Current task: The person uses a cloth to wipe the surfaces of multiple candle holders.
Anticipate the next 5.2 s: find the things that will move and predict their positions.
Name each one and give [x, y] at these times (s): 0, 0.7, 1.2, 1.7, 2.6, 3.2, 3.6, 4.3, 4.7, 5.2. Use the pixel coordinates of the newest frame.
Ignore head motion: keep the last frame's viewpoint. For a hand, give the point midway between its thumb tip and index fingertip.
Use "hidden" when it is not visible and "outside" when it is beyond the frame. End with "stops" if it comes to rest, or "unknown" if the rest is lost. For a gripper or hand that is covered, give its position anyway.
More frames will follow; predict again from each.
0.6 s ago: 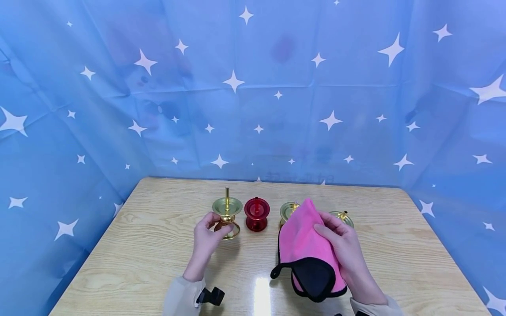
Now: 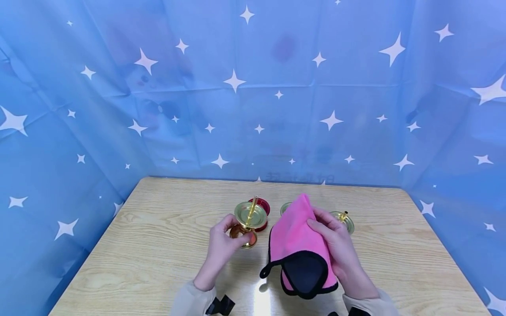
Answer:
gold candle holder: [248, 223] [265, 227] [272, 226] [274, 226] [271, 226] [265, 224] [269, 225] [269, 224] [270, 228] [272, 231]
pink cloth with black trim: [301, 248] [294, 242] [299, 242] [300, 240] [297, 246] [303, 249] [296, 255] [292, 262] [298, 251] [301, 249]
left hand: [255, 231] [270, 236] [278, 234] [275, 234] [271, 234] [266, 231] [269, 231] [265, 230] [269, 234] [271, 238]
right hand: [314, 214] [304, 214] [297, 220] [306, 214] [299, 223] [305, 222] [299, 229] [297, 236] [303, 233] [308, 228]

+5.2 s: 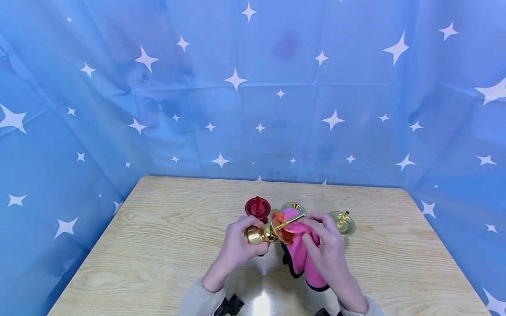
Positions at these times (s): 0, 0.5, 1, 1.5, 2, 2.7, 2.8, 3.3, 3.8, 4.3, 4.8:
gold candle holder: [273, 231] [274, 229] [267, 221] [279, 222] [288, 221] [287, 211] [285, 209] [286, 211] [283, 209] [285, 214] [281, 213]
pink cloth with black trim: [303, 249] [300, 260] [297, 264] [284, 265] [290, 262] [289, 259] [289, 259] [291, 254] [286, 262] [287, 265] [290, 267]
left hand: [273, 238] [271, 237] [268, 229] [282, 231] [287, 232] [282, 223] [280, 221] [278, 222] [275, 218] [275, 223] [271, 221]
right hand: [309, 228] [304, 236] [307, 235] [299, 230] [304, 225] [302, 226] [300, 228] [295, 229] [298, 235] [295, 228] [293, 229]

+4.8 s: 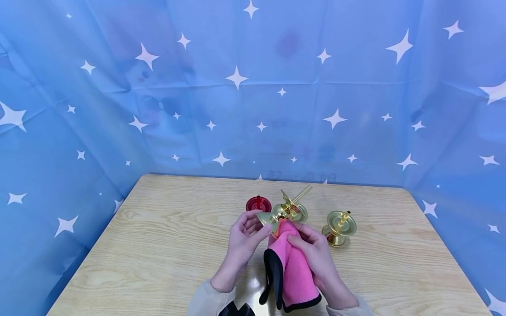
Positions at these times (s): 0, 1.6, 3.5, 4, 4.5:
gold candle holder: [282, 212] [245, 221] [217, 212] stops
pink cloth with black trim: [291, 267] [289, 266] [376, 283] hidden hidden
left hand: [273, 220] [255, 223] [225, 216] stops
right hand: [294, 229] [297, 236] [408, 270] unknown

